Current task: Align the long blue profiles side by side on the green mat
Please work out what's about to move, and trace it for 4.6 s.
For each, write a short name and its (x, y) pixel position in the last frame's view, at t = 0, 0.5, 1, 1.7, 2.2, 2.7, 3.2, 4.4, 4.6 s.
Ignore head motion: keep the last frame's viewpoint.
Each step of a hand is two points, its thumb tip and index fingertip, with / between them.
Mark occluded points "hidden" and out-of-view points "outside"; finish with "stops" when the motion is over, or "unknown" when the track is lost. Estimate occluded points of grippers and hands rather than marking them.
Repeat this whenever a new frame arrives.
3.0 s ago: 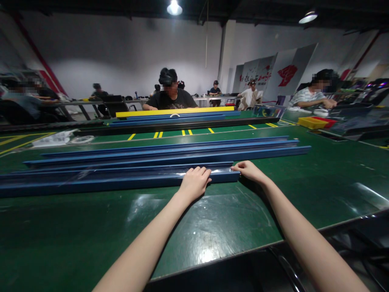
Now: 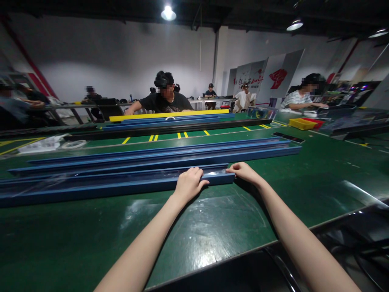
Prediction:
right hand: (225, 170)/(231, 176) (228, 174)/(230, 176) (227, 173)/(231, 176) (227, 172)/(232, 175) (227, 170)/(230, 175) (226, 164)/(230, 175) (219, 169)/(225, 175) (226, 166)/(230, 173) (233, 164)/(237, 172)

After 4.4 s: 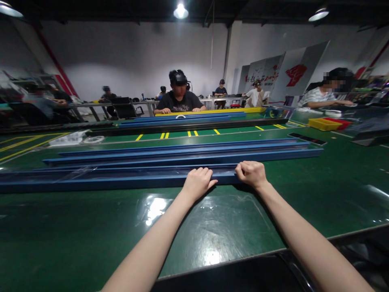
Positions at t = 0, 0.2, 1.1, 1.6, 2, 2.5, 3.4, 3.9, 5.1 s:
long blue channel profile: (89, 178) (93, 178) (96, 178) (97, 179) (97, 179) (98, 179) (98, 179) (98, 179) (110, 178)
left hand: (217, 182)/(210, 177) (214, 182)/(207, 176) (209, 183)/(204, 178) (210, 183)/(204, 178) (210, 182)/(203, 179) (210, 182)/(203, 178) (210, 182)/(202, 178) (210, 181)/(201, 178) (208, 185)/(199, 177)
right hand: (238, 166)/(241, 174) (246, 164)/(250, 173) (235, 165)/(239, 172) (233, 164)/(239, 172) (234, 165)/(239, 171) (237, 165)/(242, 172) (239, 163)/(242, 171) (240, 164)/(243, 172) (256, 162)/(259, 170)

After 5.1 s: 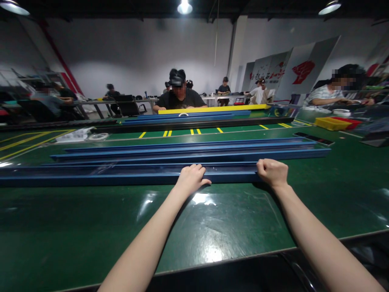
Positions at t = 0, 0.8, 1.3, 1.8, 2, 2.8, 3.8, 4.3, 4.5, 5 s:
long blue channel profile: (114, 174) (117, 174) (117, 175) (117, 175) (117, 175) (123, 175) (123, 175) (123, 175) (129, 174) (139, 175)
left hand: (210, 183)/(202, 175) (205, 181)/(201, 175) (200, 182)/(193, 175) (201, 181)/(195, 176) (201, 182)/(194, 176) (202, 181)/(197, 178) (203, 179)/(194, 178) (202, 181)/(196, 175) stops
right hand: (260, 161)/(262, 170) (224, 163)/(230, 170) (219, 165)/(224, 171) (224, 165)/(228, 172) (224, 164)/(229, 172) (229, 164)/(234, 174) (229, 164)/(234, 173) (230, 163)/(235, 172) (236, 163)/(242, 172) (247, 161)/(251, 171)

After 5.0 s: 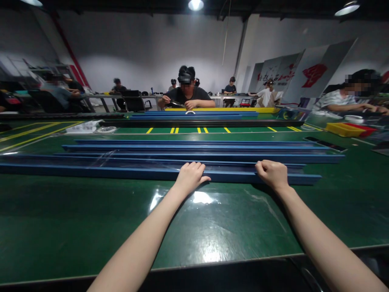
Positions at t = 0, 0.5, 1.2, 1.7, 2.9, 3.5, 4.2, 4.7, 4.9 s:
long blue channel profile: (150, 170) (150, 170) (159, 171) stops
left hand: (210, 179)/(203, 172) (211, 180)/(203, 172) (213, 183)/(211, 171) (212, 182)/(208, 175) stops
right hand: (258, 163)/(262, 173) (236, 164)/(240, 172) (245, 164)/(249, 174) (246, 164)/(250, 174) (246, 164)/(251, 174) (246, 164)/(252, 174) (245, 165)/(250, 173) (232, 165)/(236, 172) (233, 163)/(237, 172)

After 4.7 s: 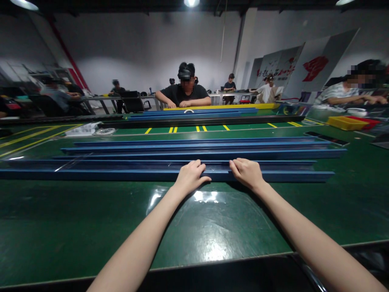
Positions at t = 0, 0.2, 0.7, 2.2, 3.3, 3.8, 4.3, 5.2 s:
long blue channel profile: (160, 171) (158, 171) (176, 172) (179, 172) stops
right hand: (230, 162)/(235, 170) (231, 161)/(235, 170) (247, 161)/(253, 172) (236, 163)/(241, 171) stops

